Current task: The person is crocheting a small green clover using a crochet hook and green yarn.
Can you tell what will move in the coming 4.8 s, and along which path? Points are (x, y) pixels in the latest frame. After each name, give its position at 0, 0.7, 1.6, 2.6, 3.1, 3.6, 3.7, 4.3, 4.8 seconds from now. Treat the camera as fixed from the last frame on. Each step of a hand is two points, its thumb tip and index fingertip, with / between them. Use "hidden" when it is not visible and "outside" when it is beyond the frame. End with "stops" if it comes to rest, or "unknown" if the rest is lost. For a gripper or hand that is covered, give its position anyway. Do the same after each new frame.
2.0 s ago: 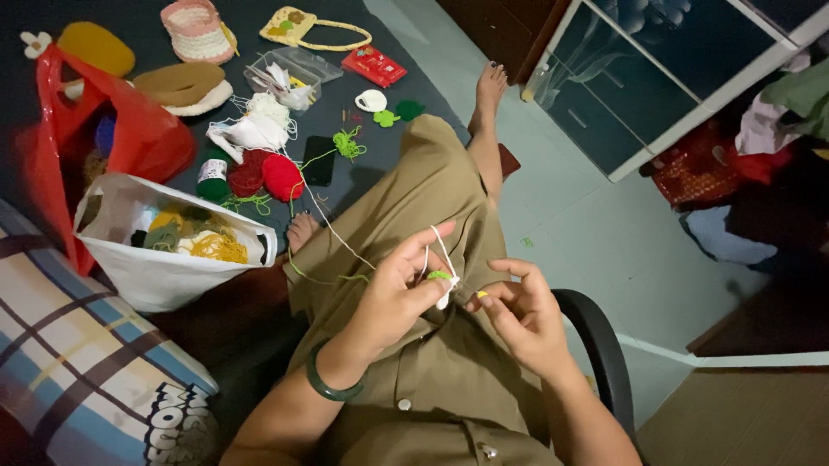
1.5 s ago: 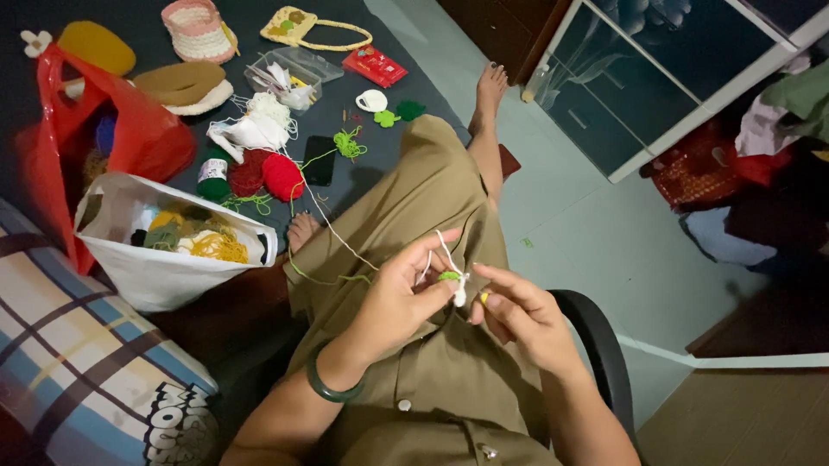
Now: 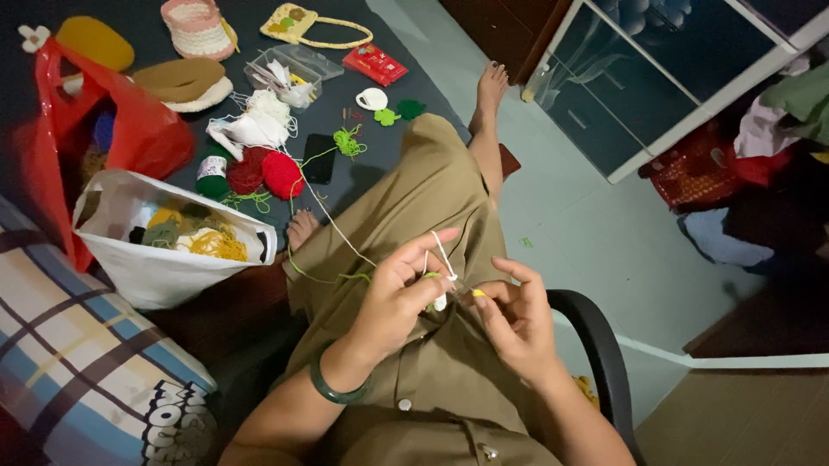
small green and white crochet piece: (440, 290) (453, 292) (449, 300) (459, 304) (463, 282) (439, 304) (438, 304) (455, 303) (463, 278)
left hand: (451, 282)/(455, 230) (455, 291)/(466, 246) (454, 288)/(459, 239) (456, 295)/(469, 253) (459, 288)/(463, 237) (444, 284)/(456, 241) (442, 283)/(456, 241) (456, 296)/(471, 252) (461, 284)/(468, 246)
right hand: (480, 299)/(494, 261) (489, 302)/(472, 272) (481, 300)/(491, 264) (485, 305)/(466, 281) (482, 297)/(489, 269) (479, 303)/(492, 268) (479, 305)/(488, 269) (484, 304)/(463, 280) (482, 291)/(486, 258)

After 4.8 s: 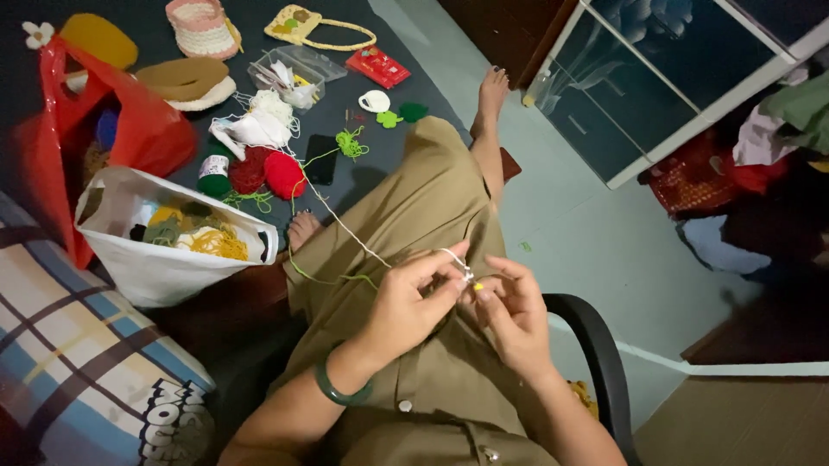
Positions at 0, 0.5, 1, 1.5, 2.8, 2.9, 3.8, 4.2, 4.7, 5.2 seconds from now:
small green and white crochet piece: (465, 280) (442, 299) (456, 300) (454, 301) (437, 284) (435, 282) hidden hidden (451, 282) (439, 286)
left hand: (463, 286)/(471, 248) (448, 287)/(463, 249) (447, 293)/(468, 254) (449, 285)/(465, 247) (452, 279)/(458, 281) (450, 280)/(451, 289) (447, 278)/(464, 267) (459, 279)/(476, 254) (443, 287)/(461, 283) (448, 280)/(469, 260)
right hand: (483, 294)/(487, 261) (477, 298)/(490, 260) (487, 303)/(471, 273) (486, 300)/(472, 273) (487, 304)/(469, 281) (491, 304)/(469, 283) (494, 309)/(464, 282) (488, 299)/(474, 282) (487, 302)/(470, 283) (485, 301)/(468, 277)

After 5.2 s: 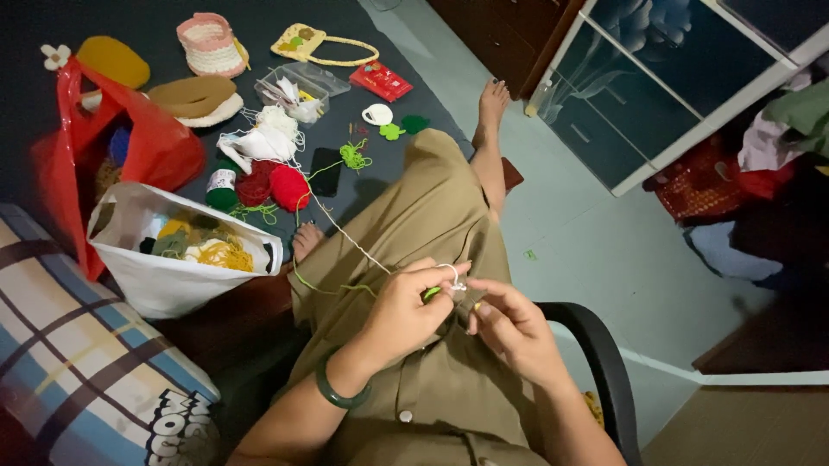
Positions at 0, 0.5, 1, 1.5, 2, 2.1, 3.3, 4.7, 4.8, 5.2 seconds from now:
small green and white crochet piece: (438, 293) (459, 303) (473, 292) (442, 311) (435, 303) (435, 303) (432, 291) stops
left hand: (446, 287)/(467, 267) (462, 299)/(469, 263) (471, 295)/(478, 260) (450, 294)/(461, 297) (445, 288)/(462, 285) (446, 290)/(455, 296) (447, 288)/(461, 282) (443, 292)/(454, 276) (444, 294)/(458, 270) (448, 299)/(460, 270)
right hand: (484, 308)/(467, 283) (490, 307)/(472, 282) (488, 299)/(481, 281) (486, 307)/(496, 268) (483, 313)/(489, 270) (485, 312)/(477, 275) (495, 315)/(469, 296) stops

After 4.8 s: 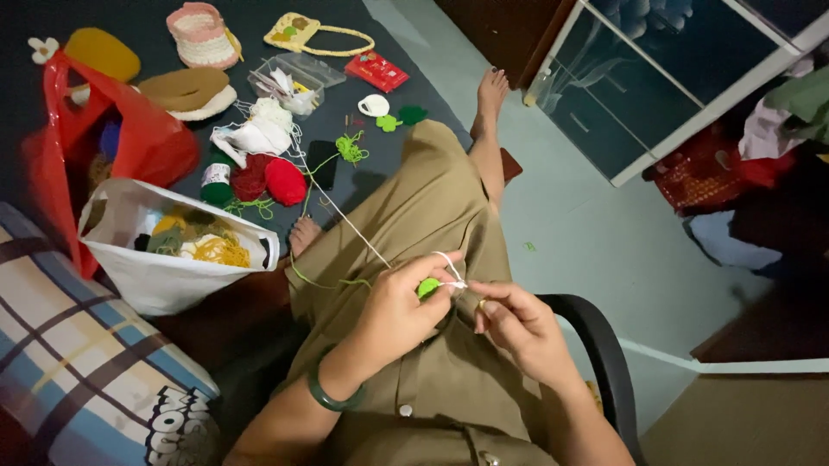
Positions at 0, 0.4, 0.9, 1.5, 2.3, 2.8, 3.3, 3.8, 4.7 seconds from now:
left hand: (443, 289)/(458, 264) (447, 295)/(459, 265) (449, 295)/(463, 264) (443, 287)/(459, 263) (445, 287)/(462, 261) (459, 287)/(464, 265) (441, 283)/(460, 245) (446, 287)/(460, 269) (458, 292)/(477, 276)

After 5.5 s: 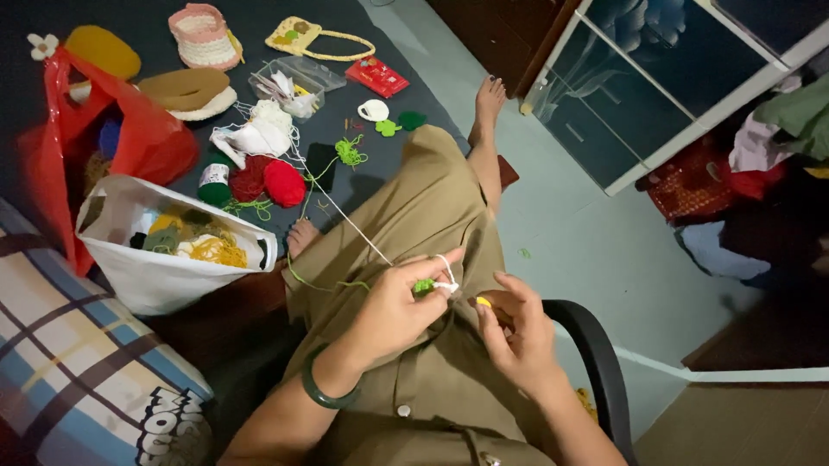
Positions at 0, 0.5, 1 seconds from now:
left hand: (440, 289)/(454, 292) (436, 293)/(467, 255) (435, 289)/(466, 258)

